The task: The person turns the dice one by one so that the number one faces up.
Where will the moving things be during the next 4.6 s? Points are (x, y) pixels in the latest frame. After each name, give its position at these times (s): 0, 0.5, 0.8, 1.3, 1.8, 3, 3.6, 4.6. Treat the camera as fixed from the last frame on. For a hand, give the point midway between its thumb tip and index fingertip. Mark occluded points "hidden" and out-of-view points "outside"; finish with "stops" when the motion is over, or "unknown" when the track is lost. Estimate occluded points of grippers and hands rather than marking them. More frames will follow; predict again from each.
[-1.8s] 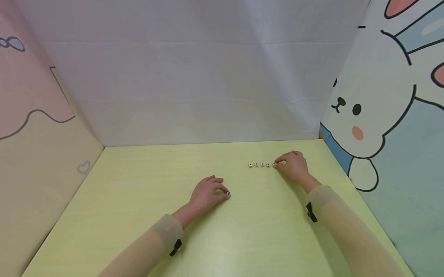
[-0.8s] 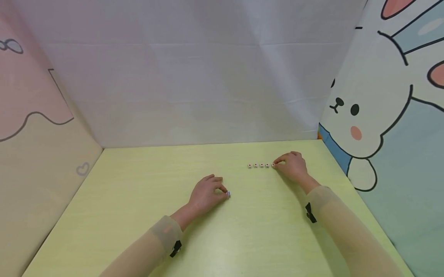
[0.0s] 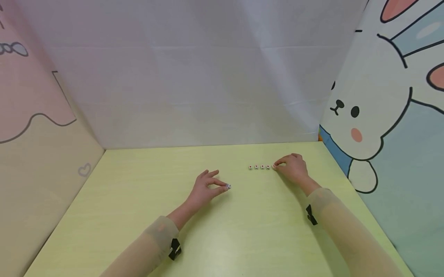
small white die: (228, 186) (228, 195) (227, 196) (229, 195) (228, 194) (220, 186) (219, 191) (217, 191)
left hand: (226, 188) (225, 198) (223, 198) (222, 197) (227, 196) (218, 187) (216, 192) (214, 192)

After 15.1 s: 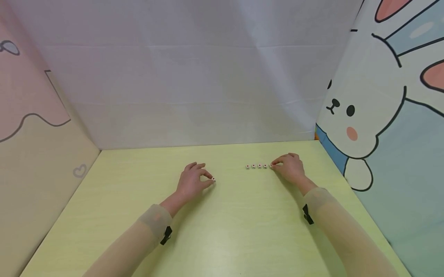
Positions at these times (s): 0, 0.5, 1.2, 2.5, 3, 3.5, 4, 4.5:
small white die: (214, 179) (221, 162) (235, 157) (241, 166) stops
left hand: (212, 181) (219, 164) (233, 158) (238, 167) (239, 167) (239, 168) (235, 164) (234, 164)

